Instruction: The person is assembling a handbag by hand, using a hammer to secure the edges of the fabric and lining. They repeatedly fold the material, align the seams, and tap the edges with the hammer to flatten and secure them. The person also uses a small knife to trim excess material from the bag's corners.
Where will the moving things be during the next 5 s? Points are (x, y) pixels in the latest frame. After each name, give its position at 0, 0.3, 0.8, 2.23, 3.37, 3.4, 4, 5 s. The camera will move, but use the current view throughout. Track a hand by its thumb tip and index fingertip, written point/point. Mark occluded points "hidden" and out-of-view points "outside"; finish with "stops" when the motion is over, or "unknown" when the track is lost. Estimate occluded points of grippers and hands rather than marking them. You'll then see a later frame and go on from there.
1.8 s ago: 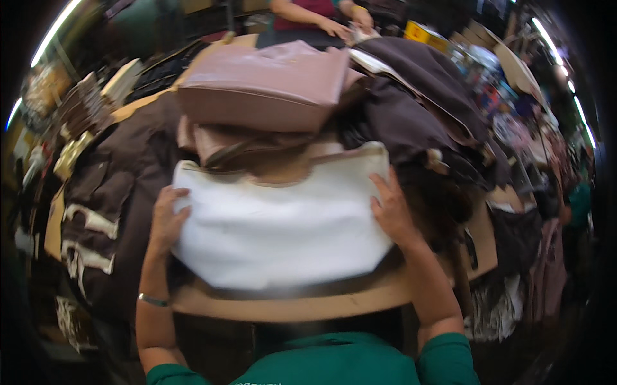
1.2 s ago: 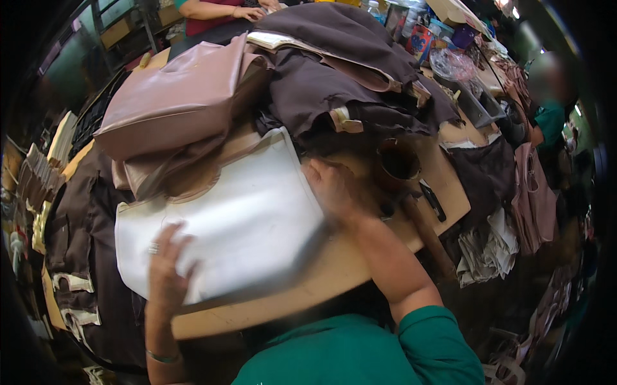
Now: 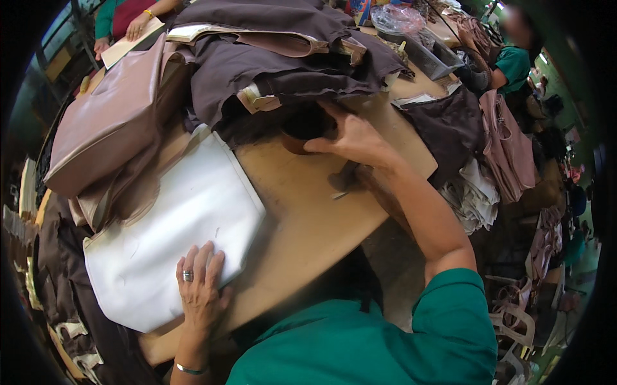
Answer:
dark bag lining with pink trim: (75, 294) (75, 294) (75, 294) (103, 333) (86, 361) (75, 352) (167, 304) (163, 282)
left hand: (223, 289)/(219, 255) (222, 291)/(220, 256) (231, 288)/(224, 254) (64, 331)/(58, 328) (112, 376)/(95, 371) (108, 354)/(89, 349) (162, 272)/(156, 266) (174, 233)/(169, 227)
right hand: (313, 143)/(324, 103) (394, 126)/(397, 112) (408, 122)/(414, 107) (206, 271)/(205, 270) (164, 238)/(148, 212) (172, 211)/(159, 189) (245, 215)/(244, 205) (245, 187)/(255, 186)

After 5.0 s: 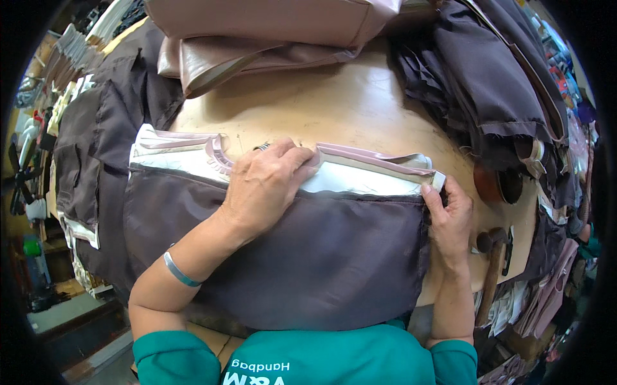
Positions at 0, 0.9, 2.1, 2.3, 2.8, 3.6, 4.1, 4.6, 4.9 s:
dark bag lining with pink trim: (284, 241) (311, 241) (106, 225) (110, 305) (268, 268) (274, 240) (294, 229) (303, 234) (286, 241)
left hand: (312, 169)/(308, 156) (303, 168)/(303, 158) (15, 209)/(16, 187) unknown
right hand: (426, 184)/(428, 187) (428, 178)/(430, 186) (302, 211)/(310, 143) (216, 227)/(192, 163) (404, 237)/(406, 208) (412, 194)/(415, 174) (430, 183)/(436, 159) (427, 177)/(433, 157) (431, 180)/(431, 167)

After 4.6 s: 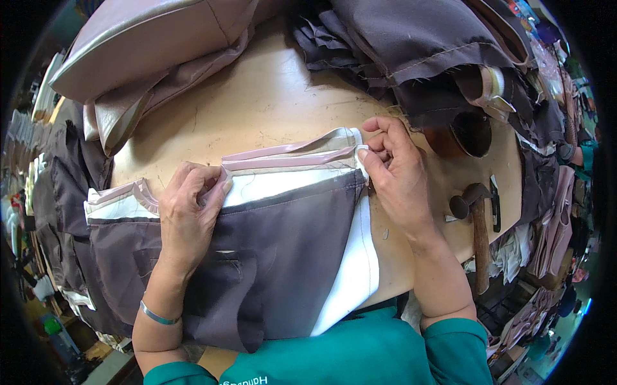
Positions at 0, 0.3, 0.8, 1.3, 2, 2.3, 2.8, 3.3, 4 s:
dark bag lining with pink trim: (236, 255) (226, 265) (230, 280) (221, 296) (235, 312) (232, 328) (229, 371) outside outside
left hand: (224, 183)/(218, 173) (229, 198)/(217, 183) (251, 202)/(246, 166) (250, 215)/(237, 197) (254, 258)/(248, 262) (217, 252)/(206, 244) (223, 362)/(186, 311) (235, 363)/(231, 335) outside
right hand: (364, 152)/(366, 126) (369, 155)/(364, 140) (401, 188)/(399, 180) (416, 225)/(415, 208) (280, 217)/(270, 212) (303, 293)/(270, 285) (248, 285)/(221, 264) (254, 342)/(239, 327) (446, 216)/(449, 207)

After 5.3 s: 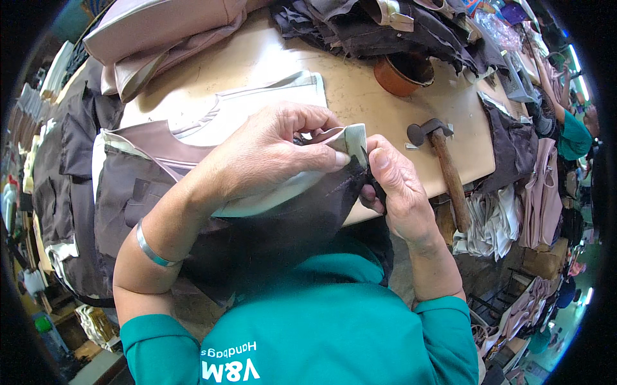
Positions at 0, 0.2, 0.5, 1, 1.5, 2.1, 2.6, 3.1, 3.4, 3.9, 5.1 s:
dark bag lining with pink trim: (246, 231) (246, 231) (250, 229) (253, 231) (254, 231) (250, 228) (229, 245) (206, 266) (195, 279) (193, 290) (176, 280)
black thread snips: (371, 173) (371, 171) (372, 171) (369, 175) (366, 170) (395, 207) (391, 179) (382, 139) stops
left hand: (345, 166)/(346, 151) (344, 164)/(343, 150) (345, 160)/(341, 150) (344, 162)/(338, 157) (348, 168)/(349, 161) (296, 165)/(281, 148) (235, 213)/(236, 174) (246, 209)/(245, 181) (246, 231)/(245, 208) (264, 254)/(227, 219) (225, 212)/(230, 214)
right hand: (377, 145)/(351, 164) (374, 143)/(351, 163) (374, 144)/(352, 164) (371, 143)/(351, 166) (369, 145)/(348, 165) (385, 210)/(395, 163) (378, 164)/(368, 153) (304, 192)/(299, 169) (271, 225)/(275, 215) (260, 229)/(263, 216) (223, 207)/(233, 181)

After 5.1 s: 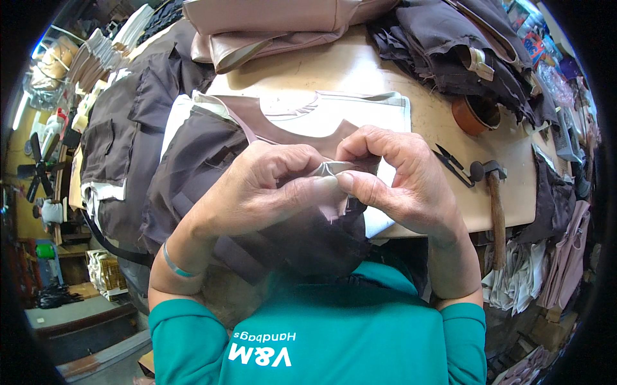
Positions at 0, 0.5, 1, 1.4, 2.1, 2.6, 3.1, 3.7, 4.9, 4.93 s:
dark bag lining with pink trim: (260, 241) (265, 241) (265, 245) (267, 248) (275, 242) (287, 241) (281, 238) (279, 240) (272, 229) (272, 230)
left hand: (336, 188)/(332, 194) (329, 171)/(319, 194) (351, 202)/(344, 205) (341, 220)/(340, 202) (311, 185)/(306, 170) (293, 191)/(306, 176) (315, 176)/(311, 171) (323, 199)/(320, 181) (303, 191)/(313, 178) (303, 192)/(314, 179)
right hand: (337, 183)/(343, 166) (352, 173)/(348, 163) (348, 175)/(348, 166) (348, 178)/(346, 171) (348, 193)/(341, 175) (343, 191)/(338, 176) (342, 189)/(341, 175) (343, 193)/(340, 180) (355, 185)/(348, 174) (356, 186)/(348, 175)

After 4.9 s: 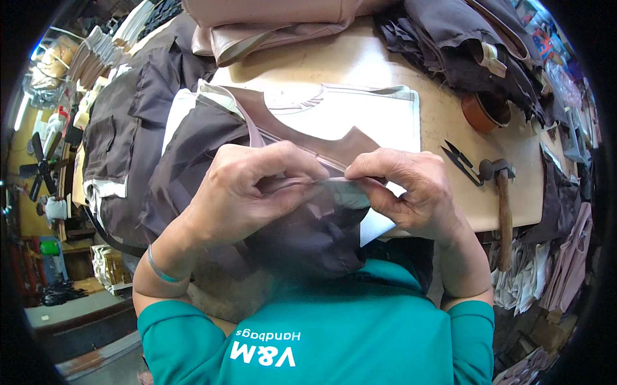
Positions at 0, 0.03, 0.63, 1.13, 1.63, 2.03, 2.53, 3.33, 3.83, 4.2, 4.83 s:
dark bag lining with pink trim: (275, 231) (275, 232) (280, 237) (280, 236) (285, 248) (284, 247) (283, 249) (271, 171) (287, 247) stops
left hand: (308, 191)/(319, 177) (307, 191)/(319, 178) (302, 200)/(325, 192) (300, 200)/(317, 189) (316, 204)/(334, 201) (313, 202)/(324, 190) (318, 205)/(325, 192) (312, 222)/(323, 217) (333, 204)/(329, 202) (324, 214)/(324, 204) (327, 215)/(320, 203)
right hand: (363, 185)/(355, 173) (363, 185)/(356, 174) (354, 183)/(349, 180) (353, 190)/(357, 182) (344, 197)/(351, 187) (351, 197)/(359, 186) (349, 204)/(354, 192) (351, 208)/(364, 202) (353, 213)/(371, 204) (352, 214)/(367, 205) (350, 207)/(366, 204)

